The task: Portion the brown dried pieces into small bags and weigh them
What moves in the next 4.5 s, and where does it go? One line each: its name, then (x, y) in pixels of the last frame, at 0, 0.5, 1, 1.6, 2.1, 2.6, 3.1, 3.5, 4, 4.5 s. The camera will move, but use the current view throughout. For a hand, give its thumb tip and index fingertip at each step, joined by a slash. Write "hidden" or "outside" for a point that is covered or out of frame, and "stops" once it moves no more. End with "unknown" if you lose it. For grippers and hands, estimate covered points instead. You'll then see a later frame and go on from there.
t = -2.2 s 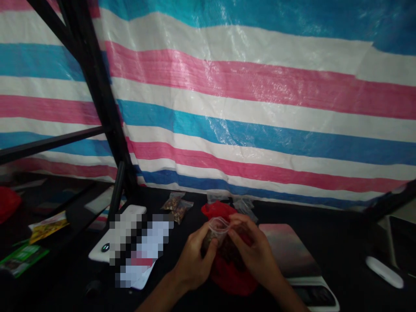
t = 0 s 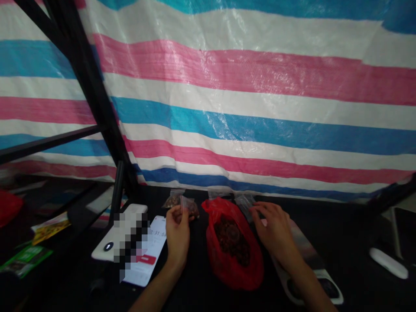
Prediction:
small clear zip bag: (247, 207) (246, 195) (218, 229) (214, 232) (212, 236) (204, 232) (209, 234) (205, 232) (207, 235) (213, 235)
small clear plastic scoop cup: (232, 232) (232, 232) hidden hidden hidden (240, 239) (244, 240) (238, 241) (235, 237) (232, 229)
left hand: (185, 205)/(181, 207) (200, 216)/(198, 202) (218, 233)/(221, 217) (215, 233)/(219, 216) (215, 242)/(214, 230) (210, 237)/(211, 229) (218, 236)/(215, 234) (221, 227)/(216, 229) (222, 231)/(219, 229) (208, 235)/(216, 227)
right hand: (251, 210)/(249, 212) (250, 211)/(244, 201) (226, 238)/(216, 225) (231, 230)/(226, 224) (244, 235)/(230, 222) (241, 244)/(230, 236) (247, 245)/(236, 238) (244, 245)/(228, 233) (236, 243)/(227, 233) (235, 237)/(226, 223)

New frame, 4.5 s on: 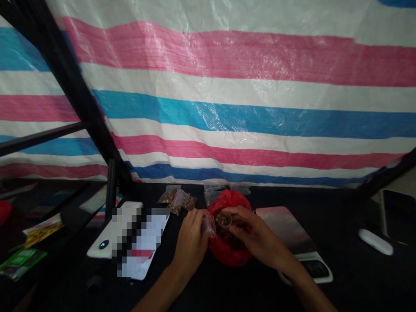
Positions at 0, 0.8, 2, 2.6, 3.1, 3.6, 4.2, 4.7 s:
small clear zip bag: (208, 227) (209, 231) (203, 227) (206, 228) (205, 231) (202, 225) (200, 224) (202, 227)
small clear plastic scoop cup: (227, 220) (219, 229) (227, 229) (222, 222) (216, 225) (235, 216) (243, 205) (239, 223)
left hand: (204, 227)/(212, 219) (212, 230)/(218, 227) (219, 229)/(213, 226) (213, 224)/(214, 227) (215, 229)/(215, 226) (213, 230)/(206, 228) (214, 220)/(204, 224) (213, 235)/(207, 227)
right hand: (230, 227)/(220, 215) (221, 231)/(212, 235) (234, 235)/(220, 223) (224, 230)/(215, 215) (221, 229)/(214, 216) (242, 222)/(236, 216) (246, 207)/(243, 201) (250, 233)/(233, 225)

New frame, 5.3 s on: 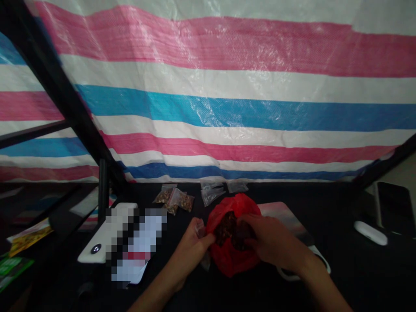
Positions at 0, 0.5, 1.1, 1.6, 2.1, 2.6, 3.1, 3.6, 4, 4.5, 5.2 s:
small clear zip bag: (201, 235) (199, 230) (196, 224) (206, 232) (205, 230) (197, 226) (195, 225) (203, 229) (200, 229) (201, 237) (196, 223)
small clear plastic scoop cup: (242, 231) (237, 227) (231, 223) (219, 228) (221, 221) (230, 223) (226, 224) (228, 223) (227, 224) (226, 224) (228, 215)
left hand: (216, 235)/(208, 232) (211, 233)/(207, 228) (210, 219)/(204, 221) (215, 231)/(218, 227) (215, 228)/(216, 227) (209, 217)/(206, 221) (206, 217)/(201, 220) (213, 232)/(208, 230) (215, 231)/(208, 230) (212, 231)/(208, 227) (209, 218)/(204, 222)
right hand: (252, 240)/(239, 232) (242, 237)/(235, 230) (234, 227)/(224, 218) (223, 234)/(209, 220) (226, 225)/(215, 212) (238, 223)/(225, 215) (235, 226)/(222, 216) (235, 228)/(224, 217) (247, 222)/(229, 209) (229, 228)/(219, 218) (224, 221)/(220, 210)

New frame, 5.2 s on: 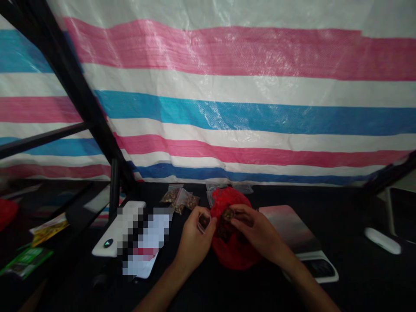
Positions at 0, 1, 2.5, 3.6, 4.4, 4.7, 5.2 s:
small clear zip bag: (203, 223) (211, 231) (268, 220) (288, 224) (281, 220) (251, 228) (277, 220)
small clear plastic scoop cup: (234, 217) (222, 225) (234, 219) stops
left hand: (216, 218)/(210, 222) (224, 232)/(223, 227) (226, 246)/(224, 219) (214, 229)/(222, 223) (206, 221)/(213, 220) stops
right hand: (230, 222)/(226, 211) (224, 232)/(215, 220) (275, 204)/(275, 195) (285, 222)/(283, 205) (274, 223)/(266, 207) (251, 232)/(237, 214) (267, 221)/(256, 211)

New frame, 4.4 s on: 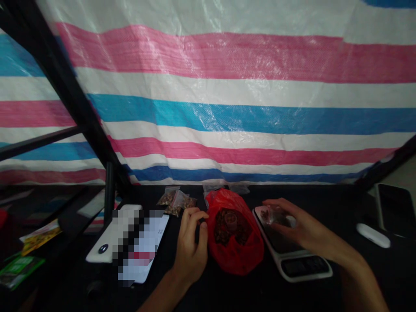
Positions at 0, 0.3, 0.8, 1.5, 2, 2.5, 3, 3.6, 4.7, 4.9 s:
small clear zip bag: (276, 218) (247, 227) (272, 217) (285, 227) (282, 223) (283, 220) (221, 222) (213, 229) (218, 233) (215, 234)
left hand: (202, 221)/(210, 219) (201, 221)/(210, 219) (202, 222)/(210, 220) (203, 222)/(210, 220) (200, 221)/(208, 221) (202, 222)/(210, 223) (219, 230)/(220, 216) (208, 219)/(214, 226) (213, 224)/(218, 226) (217, 228)/(219, 236)
right hand: (269, 221)/(261, 206) (247, 231)/(233, 213) (262, 219)/(252, 209) (294, 219)/(276, 197) (279, 232)/(271, 203) (276, 223)/(269, 207) (220, 237)/(219, 206) (222, 220)/(225, 229) (222, 226)/(223, 233) (219, 230)/(221, 236)

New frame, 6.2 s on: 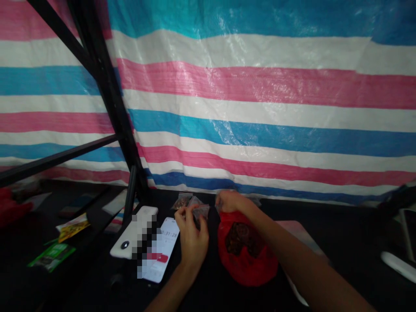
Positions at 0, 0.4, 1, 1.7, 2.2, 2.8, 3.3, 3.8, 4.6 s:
small clear zip bag: (220, 203) (220, 203) (220, 225) (221, 229) (209, 224) (214, 228) (221, 240) (219, 238) (216, 235)
small clear plastic scoop cup: (242, 232) (242, 232) hidden hidden hidden hidden hidden hidden (244, 241)
left hand: (199, 214)/(198, 206) (219, 222)/(208, 200) (214, 225)/(220, 212) (225, 234)/(226, 216) (210, 226)/(213, 224) (214, 232)/(217, 226) (234, 255)/(226, 232) unknown
right hand: (210, 194)/(210, 187) (221, 195)/(219, 195) (231, 228)/(224, 226) (238, 230)/(225, 228) (247, 250)/(240, 243) (249, 250)/(242, 248) (252, 253)/(250, 256) unknown

